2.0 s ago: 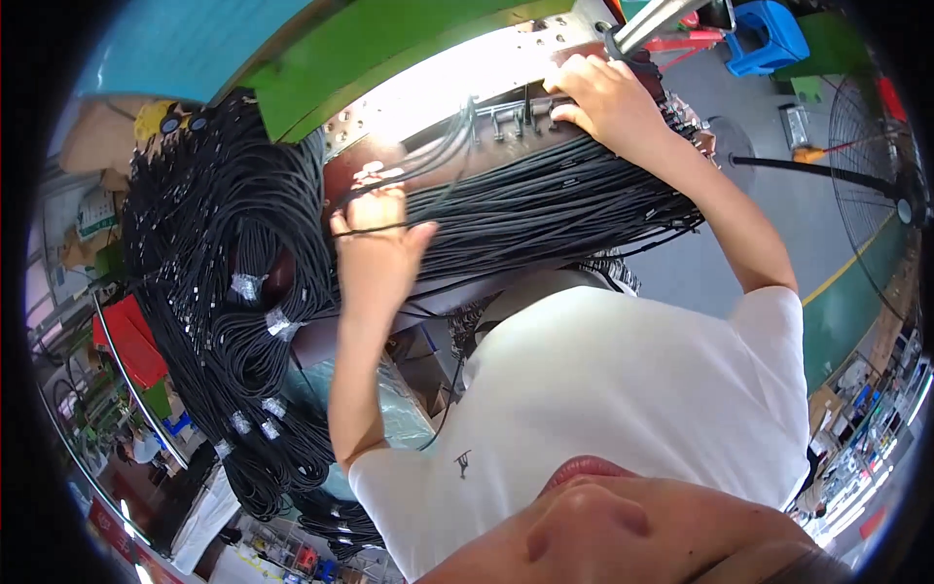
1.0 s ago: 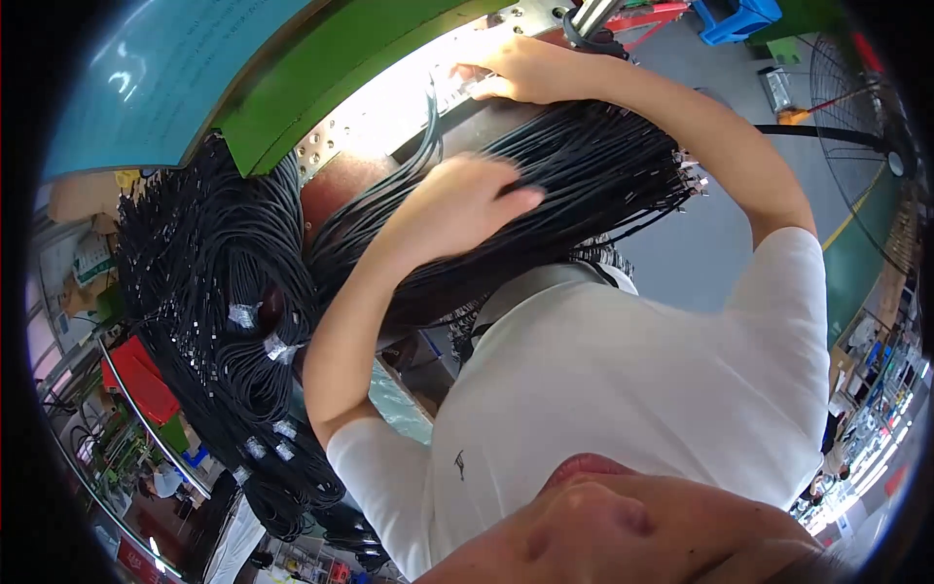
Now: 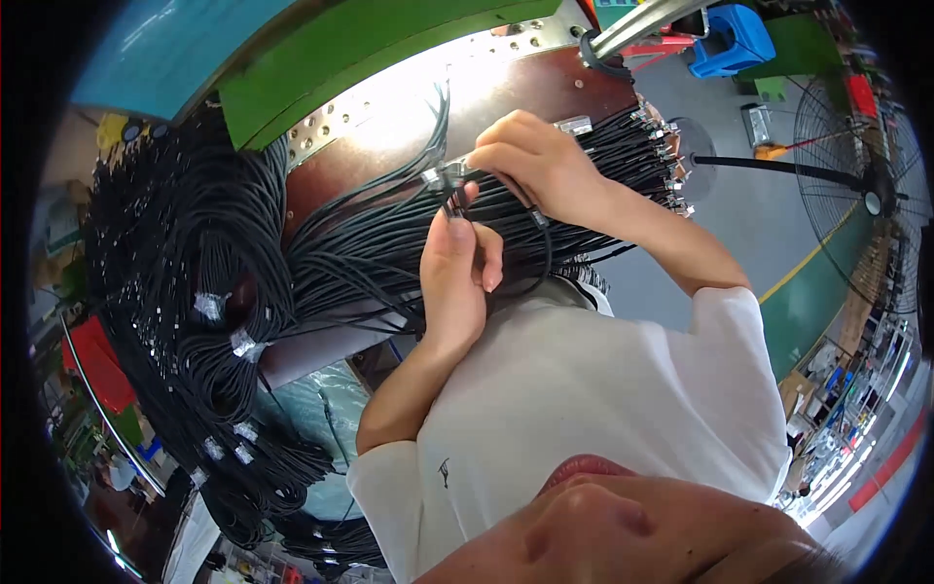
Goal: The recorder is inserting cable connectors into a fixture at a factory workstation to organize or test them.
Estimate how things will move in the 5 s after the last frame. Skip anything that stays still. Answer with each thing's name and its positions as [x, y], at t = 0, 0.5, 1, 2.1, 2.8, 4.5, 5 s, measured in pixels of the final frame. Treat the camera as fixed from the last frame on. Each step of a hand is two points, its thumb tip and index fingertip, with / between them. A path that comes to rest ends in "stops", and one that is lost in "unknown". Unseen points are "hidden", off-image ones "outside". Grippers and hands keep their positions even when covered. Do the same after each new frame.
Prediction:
slotted metal fixture bar: [504, 152] [483, 162] [492, 158] [516, 146] [503, 153] [495, 161] hidden
small bunch of black cables: [419, 161] [419, 161] [419, 161] [419, 161] [426, 152] [236, 245] hidden
small bunch of black cables: [460, 216] [494, 240] [505, 237] [538, 215] [542, 233] [541, 242] [413, 140]
left hand: [454, 216]/[481, 189] [484, 218]/[519, 224] [482, 213]/[518, 225] [512, 232]/[525, 243] [375, 63]/[395, 59] [209, 244]/[241, 247] [359, 42]/[374, 49]
right hand: [496, 175]/[480, 160] [502, 190]/[482, 176] [514, 162]/[509, 147] [570, 145]/[555, 127] [502, 100]/[487, 96] [514, 153]/[497, 129] unknown

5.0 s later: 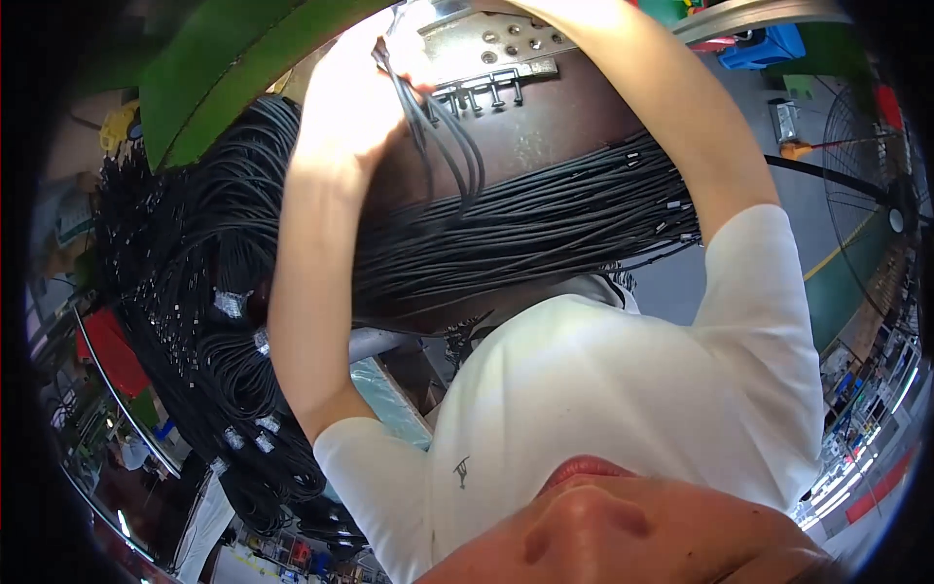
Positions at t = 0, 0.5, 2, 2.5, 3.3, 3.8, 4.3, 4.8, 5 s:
small bunch of black cables: [445, 139] [467, 117] [482, 127] [471, 129] [461, 141] stops
left hand: [382, 27]/[399, 35] [341, 38]/[341, 37] [385, 28]/[353, 12] [383, 34]/[351, 20] [359, 72]/[319, 46] [418, 330]/[407, 314] [412, 317]/[398, 296] [475, 362]/[487, 333] [585, 265]/[583, 205]

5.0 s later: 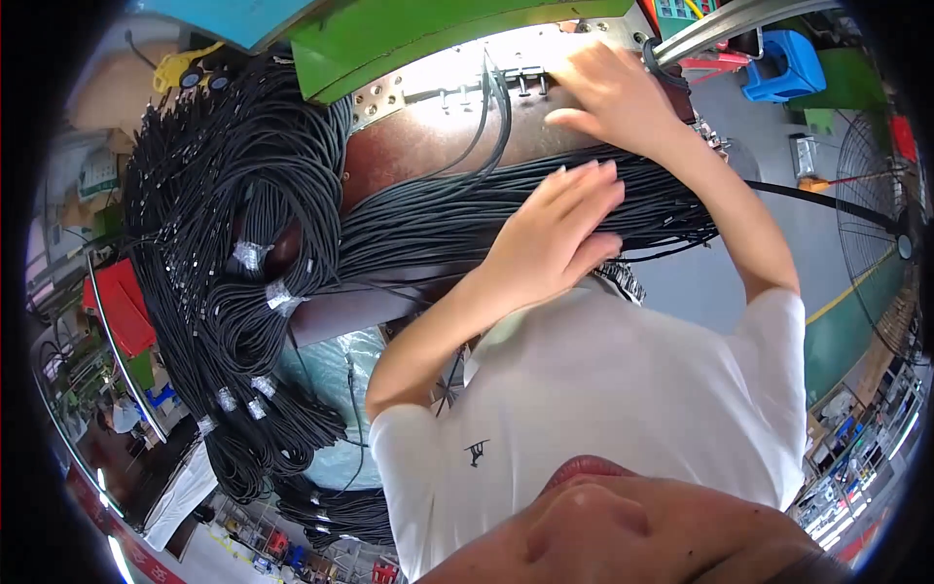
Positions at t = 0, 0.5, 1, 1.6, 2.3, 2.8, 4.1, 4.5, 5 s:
slotted metal fixture bar: hidden hidden hidden hidden [566, 149] [541, 154] hidden hidden hidden
slotted metal fixture bar: [489, 80] [489, 80] [489, 80] [554, 101] [570, 147] [555, 153] [561, 155] stops
small bunch of black cables: [493, 134] [456, 118] [466, 128] [509, 126] stops
small bunch of black cables: hidden hidden hidden [632, 166] [566, 207] [525, 241] [572, 225] [576, 227] [594, 242]
black plastic comb-shaped runner: [493, 88] [543, 62] hidden hidden hidden hidden hidden hidden hidden
left hand: [600, 243]/[603, 188] [457, 114]/[458, 103] [415, 196]/[408, 182] [643, 186]/[611, 185] [566, 194]/[587, 208] [511, 214]/[540, 217] [562, 199]/[591, 220] [580, 195]/[609, 229] [625, 211]/[633, 263]
right hand: [568, 112]/[559, 61] [541, 61]/[545, 62] [731, 134]/[738, 109] [587, 100]/[569, 75] [608, 173]/[601, 153] [555, 176]/[546, 161] [589, 163]/[582, 150] [597, 154]/[597, 147] [606, 152]/[595, 139]

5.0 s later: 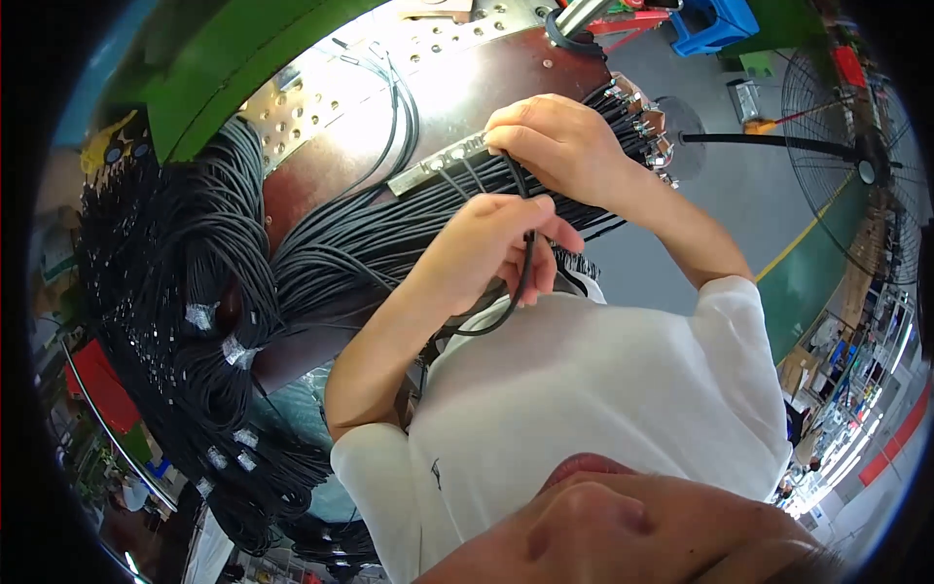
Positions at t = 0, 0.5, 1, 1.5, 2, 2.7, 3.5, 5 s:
slotted metal fixture bar: hidden hidden hidden [404, 82] [433, 95] stops
slotted metal fixture bar: [474, 149] [478, 143] [481, 144] [481, 144] [419, 138] [368, 23] [351, 25] hidden
small bunch of black cables: [400, 139] [400, 139] [384, 90] [196, 301] hidden hidden hidden hidden
small bunch of black cables: [522, 234] [524, 216] [524, 216] [524, 216] [493, 211] [437, 109] [428, 119] [427, 135]
black plastic comb-shaped runner: hidden hidden hidden [390, 94] [416, 98] stops
left hand: [540, 197]/[562, 248] [309, 86]/[327, 74] [361, 33]/[390, 32] [125, 283]/[153, 272] [478, 182]/[507, 195] [312, 53]/[306, 45] [314, 54]/[292, 30] [427, 347]/[433, 323]
right hand: [515, 139]/[498, 129] [538, 122]/[520, 111] outside [434, 78]/[432, 55] [450, 121]/[431, 101] [371, 2]/outside outside/[402, 4] [673, 154]/[671, 140]

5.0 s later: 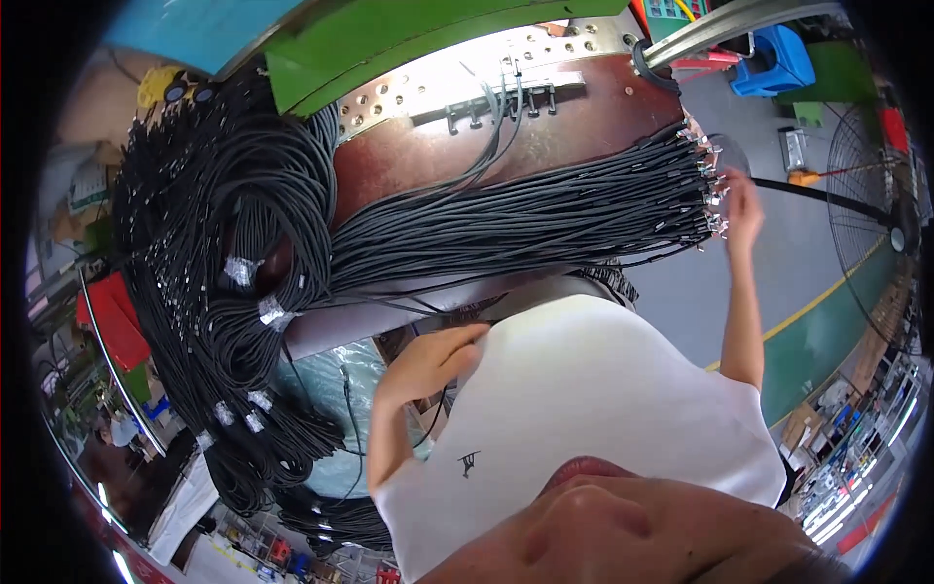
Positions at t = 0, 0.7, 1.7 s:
small bunch of black cables: [496, 139] [477, 147] [465, 153]
black plastic comb-shaped runner: [501, 105] [685, 104] hidden
left hand: [468, 345]/[475, 322] [373, 227]/[370, 216] [392, 217]/[395, 199]
right hand: [722, 192]/[722, 178] [713, 126]/[708, 99] [565, 193]/[555, 176]

